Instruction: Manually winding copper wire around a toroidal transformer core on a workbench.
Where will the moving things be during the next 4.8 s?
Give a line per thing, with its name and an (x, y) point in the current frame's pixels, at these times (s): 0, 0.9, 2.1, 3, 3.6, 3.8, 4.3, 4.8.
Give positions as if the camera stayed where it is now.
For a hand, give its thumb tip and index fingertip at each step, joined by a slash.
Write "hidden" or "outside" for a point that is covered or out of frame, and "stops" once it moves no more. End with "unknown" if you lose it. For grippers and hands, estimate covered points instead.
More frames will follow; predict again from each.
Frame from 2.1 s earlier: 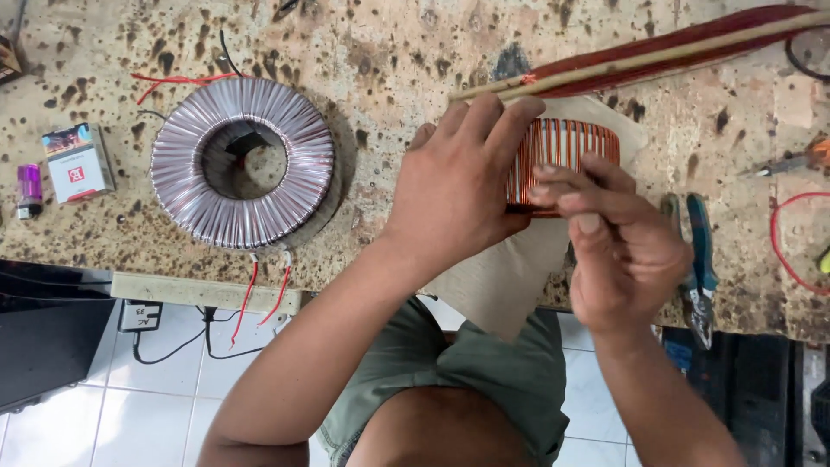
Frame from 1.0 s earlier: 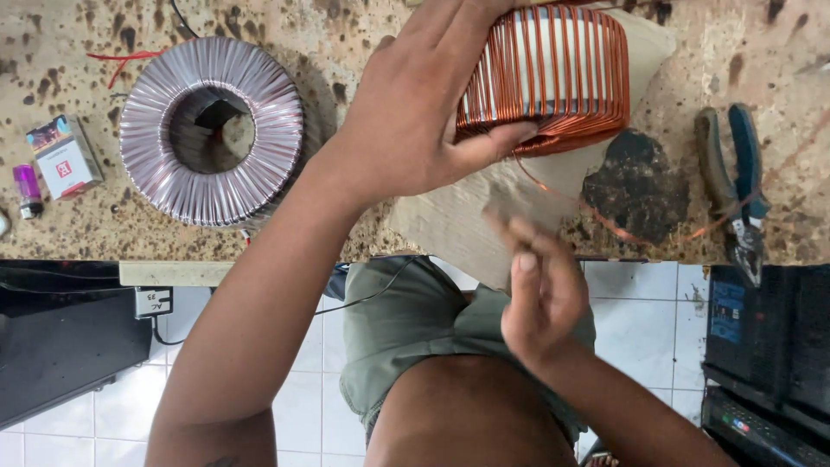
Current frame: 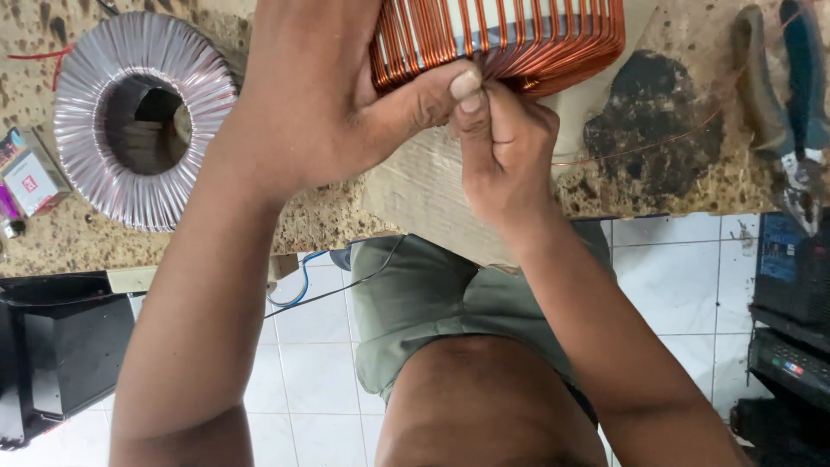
copper-wound toroidal core: (493, 36) (505, 8) outside outside outside outside outside (452, 4)
wooden shuttle loaded with copper wire: outside outside outside hidden (585, 296) (567, 322) (480, 199) (425, 48)
left hand: (462, 70)/(415, 1) (486, 95)/outside (462, 20)/outside outside outside outside (471, 12)/outside (453, 87)/outside
right hand: (468, 99)/(461, 127) (477, 152)/(456, 136) outside unknown

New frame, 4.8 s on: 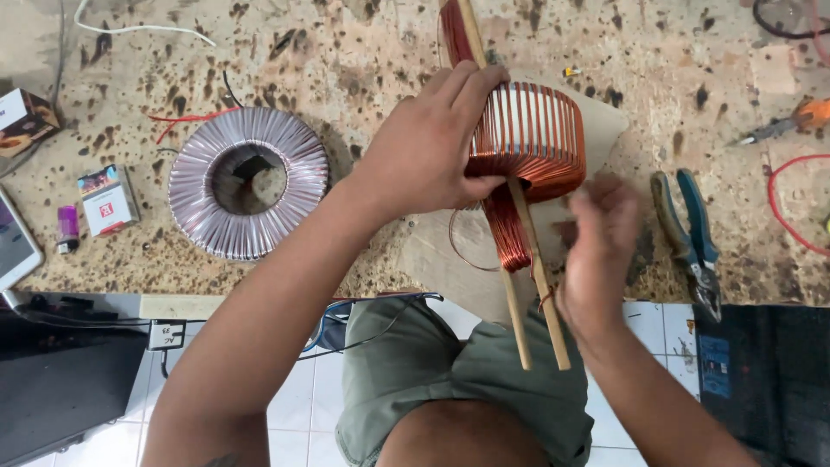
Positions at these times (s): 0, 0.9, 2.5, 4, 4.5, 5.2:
copper-wound toroidal core: (508, 143) (504, 152) (503, 142) (484, 236) (477, 215) (499, 148)
wooden shuttle loaded with copper wire: (493, 162) (533, 34) (621, 0) stops
left hand: (499, 187)/(499, 79) (490, 195)/(487, 84) (504, 185)/(490, 80) (485, 304)/(480, 296) (468, 235)/(489, 219) (532, 183)/(482, 46)
right hand: (580, 195)/(588, 181) (527, 19)/(533, 1) outside/(452, 5) (518, 208)/(507, 195) (527, 190)/(521, 173) (496, 105)/(489, 100)

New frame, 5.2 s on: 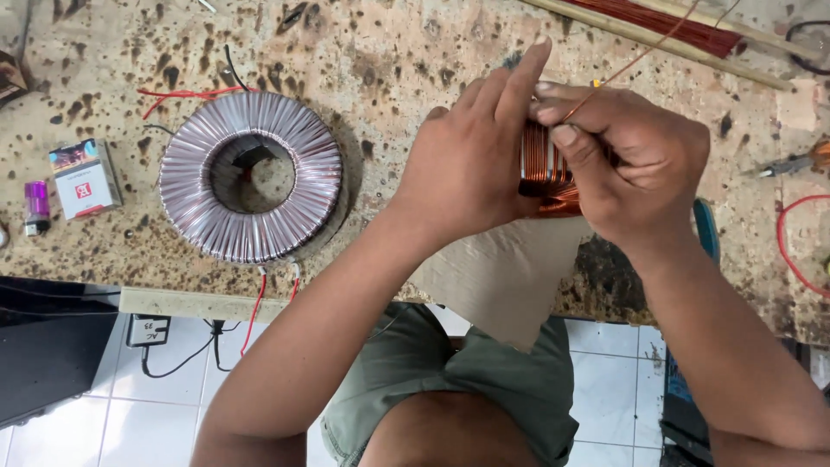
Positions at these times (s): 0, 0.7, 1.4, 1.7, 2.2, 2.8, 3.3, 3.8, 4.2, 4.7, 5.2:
copper-wound toroidal core: (538, 162) (552, 160) (561, 155) (567, 148) (557, 156) (528, 142) (513, 124) (518, 136) (542, 154) (541, 164) (544, 161)
wooden shuttle loaded with copper wire: (648, 22) (648, 22) (648, 22) (648, 22) (573, 49) hidden hidden (576, 360) (543, 234) (518, 70) (664, 27)
left hand: (565, 202)/(538, 50) (546, 210)/(537, 73) (536, 205)/(549, 92) (538, 194)/(560, 98) (541, 193)/(555, 86) (543, 142)/(543, 40) (524, 104)/(523, 23) (529, 115)/(521, 23) (541, 180)/(554, 63) (519, 203)/(542, 90) (524, 202)/(542, 89)
right hand: (559, 125)/(546, 116) (594, 296)/(571, 284) (536, 241)/(523, 234) (562, 257)/(528, 258) (600, 109)/(638, 70) unknown

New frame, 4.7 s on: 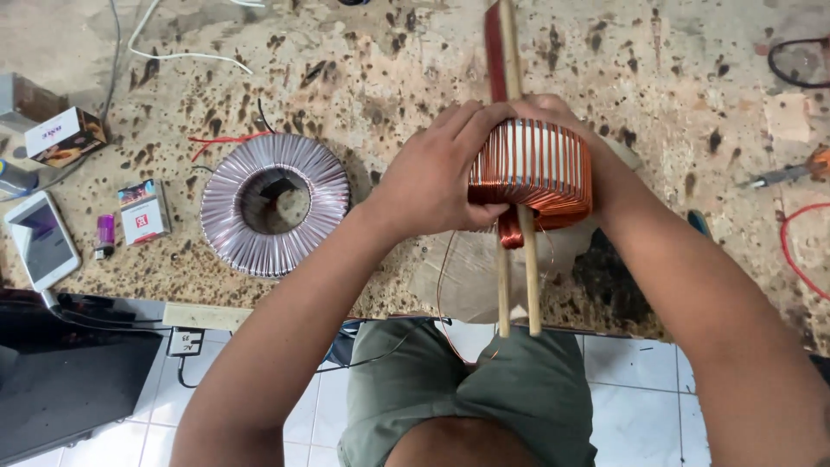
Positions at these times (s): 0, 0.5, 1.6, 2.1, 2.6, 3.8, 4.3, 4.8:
copper-wound toroidal core: (519, 173) (523, 170) (526, 166) (520, 157) (521, 166) (493, 252) (491, 250) (508, 200)
wooden shuttle loaded with copper wire: (504, 97) (640, 53) (545, 49) stops
left hand: (504, 208)/(512, 110) (510, 208)/(513, 109) (527, 204)/(511, 104) (512, 202)/(506, 103) (522, 201)/(506, 108) (503, 321)/(496, 307) (501, 285)/(498, 281) (528, 216)/(491, 139)
right hand: (510, 102)/(506, 113) (657, 20)/(656, 40) (551, 61)/(542, 63) unknown

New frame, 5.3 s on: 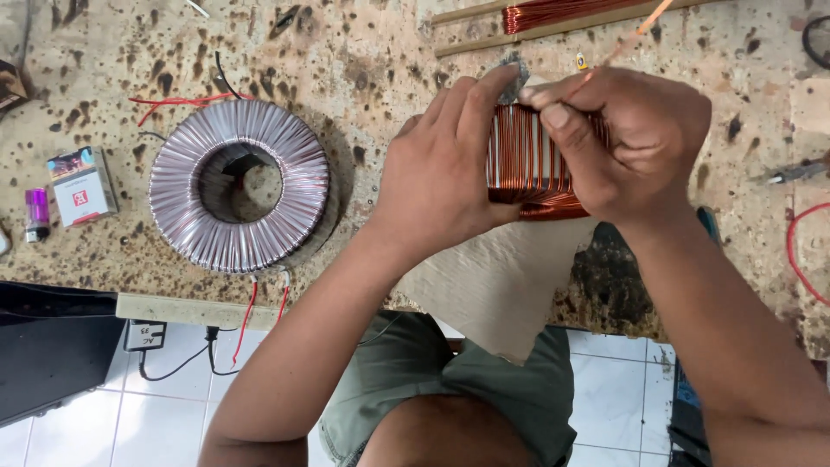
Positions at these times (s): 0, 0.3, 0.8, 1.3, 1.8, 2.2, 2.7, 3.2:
left hand: (535, 199)/(507, 76) (546, 202)/(514, 80) (544, 203)/(514, 94) (530, 195)/(520, 96) (492, 213)/(531, 100) (528, 207)/(528, 112) unknown
right hand: (553, 103)/(544, 99) (575, 238)/(559, 213) (607, 276)/(580, 264) (554, 287)/(528, 267) (526, 259)/(510, 237) (508, 251)/(497, 237) (531, 240)/(484, 229) (553, 244)/(517, 223)

